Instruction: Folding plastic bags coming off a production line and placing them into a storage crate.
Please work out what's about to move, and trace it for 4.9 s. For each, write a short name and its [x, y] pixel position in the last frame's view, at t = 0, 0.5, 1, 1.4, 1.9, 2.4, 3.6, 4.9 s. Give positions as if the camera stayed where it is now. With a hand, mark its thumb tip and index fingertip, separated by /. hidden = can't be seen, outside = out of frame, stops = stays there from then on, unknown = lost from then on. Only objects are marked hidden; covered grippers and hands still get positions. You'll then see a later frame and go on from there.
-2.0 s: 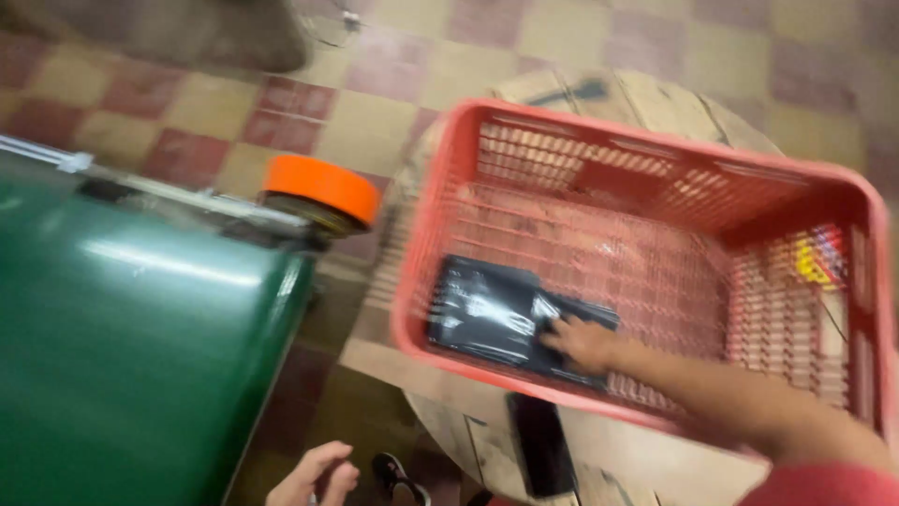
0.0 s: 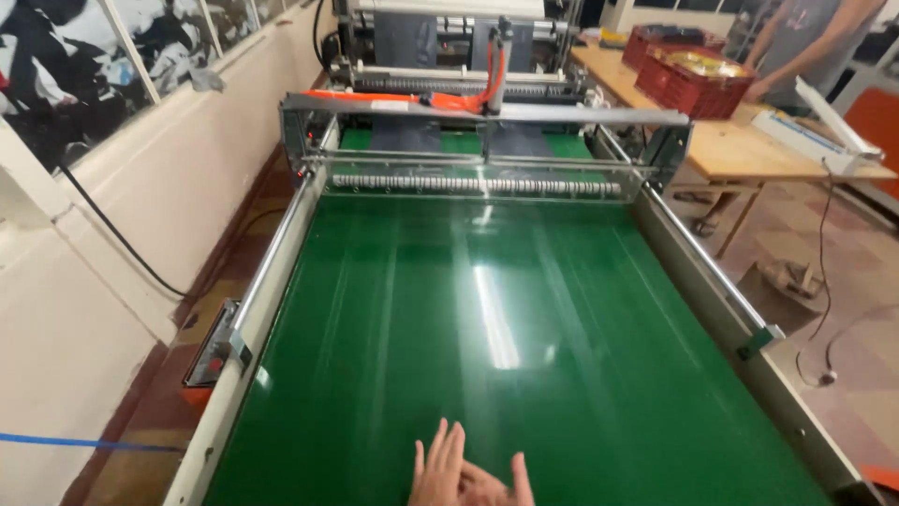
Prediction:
black plastic bag: [405, 136] [405, 136] [405, 136] [405, 136] [372, 376] [375, 377] [375, 381] [381, 422]
left hand: [482, 481]/[462, 428] [470, 478]/[460, 456] [469, 502]/[463, 483] outside/[427, 495] outside/[424, 487] outside/[418, 492] outside/[416, 500] outside
right hand: [520, 453]/[439, 453] [663, 438]/[609, 428] [626, 458]/[603, 452] [539, 464]/[526, 457] [465, 453]/[459, 437] [466, 480]/[466, 469] [434, 492]/[456, 484] outside

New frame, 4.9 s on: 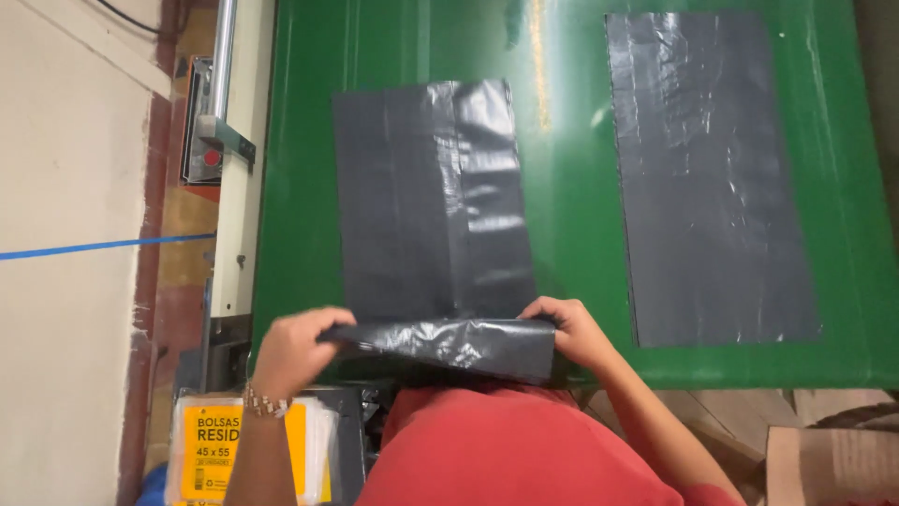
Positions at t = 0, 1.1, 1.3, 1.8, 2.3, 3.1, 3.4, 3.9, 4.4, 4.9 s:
black plastic bag: [435, 232] [421, 166] [428, 178] [426, 196] [431, 225] [436, 242] [433, 238] [464, 256] [467, 256] [457, 254]
black plastic bag: [709, 176] [709, 176] [709, 176] [709, 176] [709, 176] [709, 176] [709, 176] [709, 176] [709, 176] [690, 175]
left hand: [336, 341]/[352, 323] [345, 249]/[327, 238] [350, 269]/[342, 255] [467, 238]/[449, 197] [306, 187]/[369, 181] [442, 269]/[418, 223] [372, 284]/[367, 282] [418, 219]/[430, 245] [455, 235]/[445, 219] [688, 375]/[679, 308]
right hand: [526, 331]/[522, 323] [519, 245]/[536, 211] [528, 248]/[538, 214] [477, 134]/[489, 80] [505, 211]/[499, 202] [417, 262]/[427, 207] [441, 273]/[448, 217] [488, 282]/[481, 270] [660, 304]/[664, 298] [769, 301]/[785, 303]

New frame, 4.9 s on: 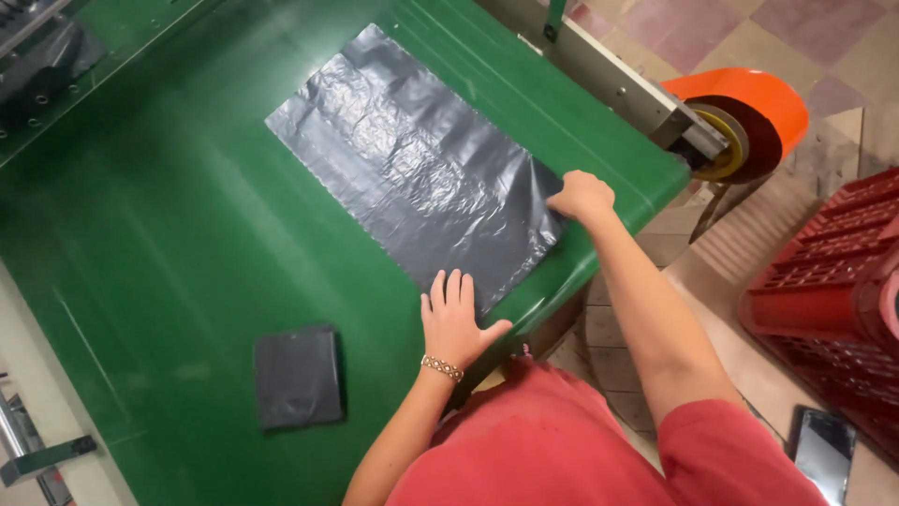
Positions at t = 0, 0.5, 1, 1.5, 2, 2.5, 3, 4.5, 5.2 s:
black plastic bag: [419, 169] [420, 205] [408, 195] [417, 193] [419, 215] [424, 213] [443, 226] [329, 331] [343, 349]
left hand: [510, 325]/[467, 280] [438, 339]/[433, 335] [310, 176]/[300, 179] [320, 175]/[293, 168] [289, 232]/[341, 210] [395, 265]/[360, 242] [447, 273]/[458, 269] [266, 354]/[247, 368] [294, 359]/[272, 356]
right hand: [547, 206]/[564, 194] [573, 211]/[556, 234] [406, 79]/[415, 122] [403, 117]/[409, 92] [454, 159]/[443, 157] [483, 186]/[471, 186] [437, 287]/[425, 278] [322, 354]/[326, 339] [327, 363]/[314, 308]

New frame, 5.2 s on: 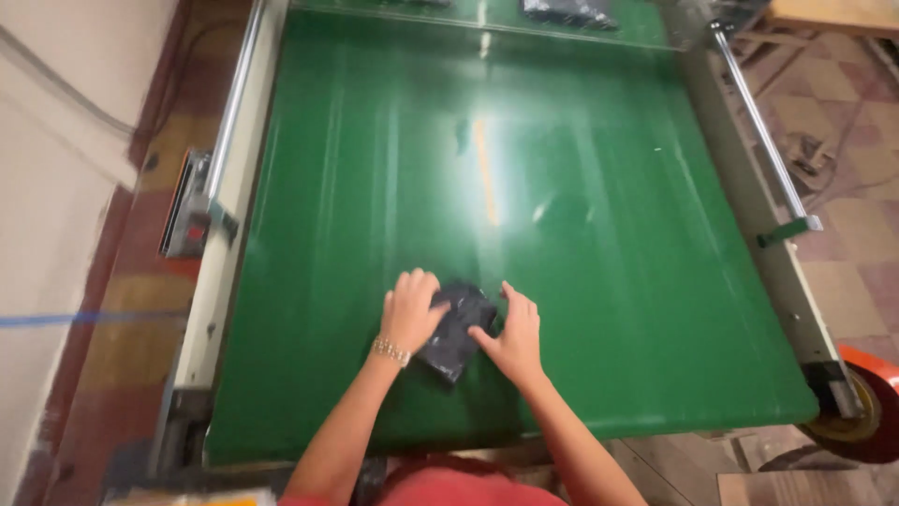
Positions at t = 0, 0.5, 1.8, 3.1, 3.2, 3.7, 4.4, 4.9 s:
black plastic bag: [455, 330] outside outside hidden hidden hidden hidden hidden
black plastic bag: hidden hidden hidden [441, 88] [441, 88] [441, 88] [378, 269] [399, 277]
left hand: [448, 309]/[436, 293] [660, 479]/[663, 481] outside outside [516, 495]/[506, 491] [438, 468]/[424, 433] [448, 414]/[433, 373] [336, 407]/[349, 389]
right hand: [472, 333]/[504, 286] outside/[653, 467] outside outside outside/[694, 492] [516, 381]/[510, 367] [465, 324]/[463, 339] [485, 369]/[482, 338]

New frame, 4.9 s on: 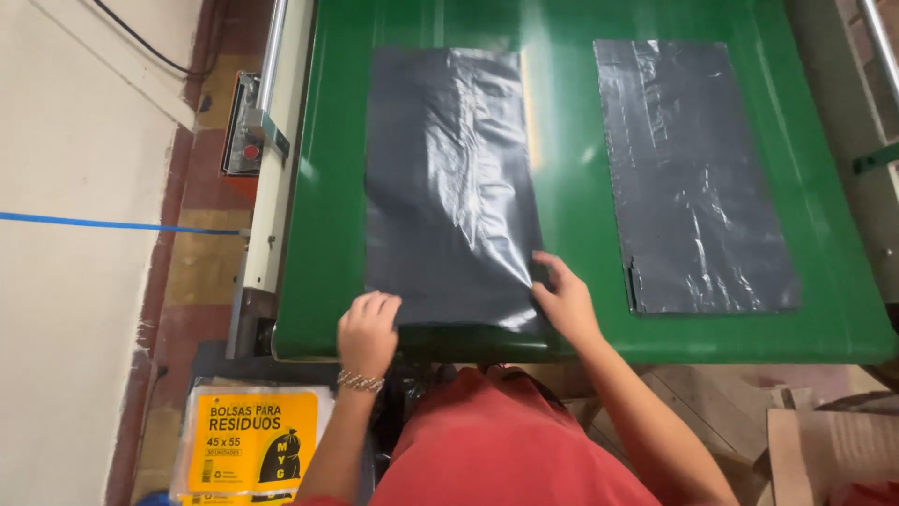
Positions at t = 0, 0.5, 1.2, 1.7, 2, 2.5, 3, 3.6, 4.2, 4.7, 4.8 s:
black plastic bag: [452, 190] [482, 197] [468, 186] [479, 200] [472, 220] [471, 224] [473, 228] [475, 239] [472, 249] [463, 251] [463, 251]
black plastic bag: [688, 176] [688, 176] [688, 176] [688, 176] [688, 176] [688, 176] [688, 176] [688, 176] [688, 176] [662, 180] [664, 187]
left hand: [390, 320]/[401, 305] [404, 208]/[400, 201] [408, 141]/[393, 131] [366, 156]/[412, 174] [376, 203]/[380, 200] [476, 238]/[470, 202] [422, 274]/[419, 260] [423, 290]/[417, 289] [433, 234]/[426, 247] [590, 271]/[587, 242] [648, 320]/[659, 278]
right hand: [535, 291]/[533, 261] [604, 203]/[579, 240] [509, 153]/[528, 127] [519, 188]/[515, 166] [535, 255]/[526, 244] [451, 235]/[458, 195] [476, 254]/[482, 210] [438, 301]/[438, 262] [484, 270]/[479, 270] [767, 286]/[800, 286] [765, 292]/[817, 298]

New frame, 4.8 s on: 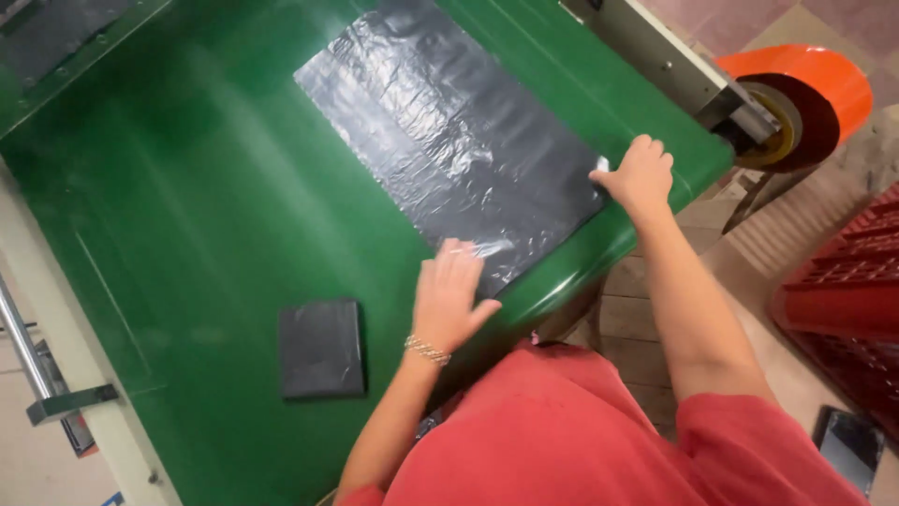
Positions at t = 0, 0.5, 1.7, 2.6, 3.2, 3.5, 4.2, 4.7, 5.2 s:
black plastic bag: [449, 143] [443, 137] [443, 178] [443, 201] [444, 203] [467, 205] [501, 187] [520, 176] [353, 295]
left hand: [490, 298]/[471, 258] [527, 288]/[491, 245] [335, 142]/[329, 147] [318, 209]/[365, 188] [413, 260]/[395, 238] [450, 261]/[445, 264] [461, 167]/[440, 166] [467, 182]/[455, 173] [279, 325]/[266, 327]
right hand: [591, 176]/[634, 150] [572, 160]/[584, 145] [426, 77]/[428, 41] [499, 160]/[495, 156] [503, 198]/[496, 186] [453, 262]/[431, 244] [517, 185]/[497, 193] [517, 188]/[523, 181] [339, 317]/[337, 291]

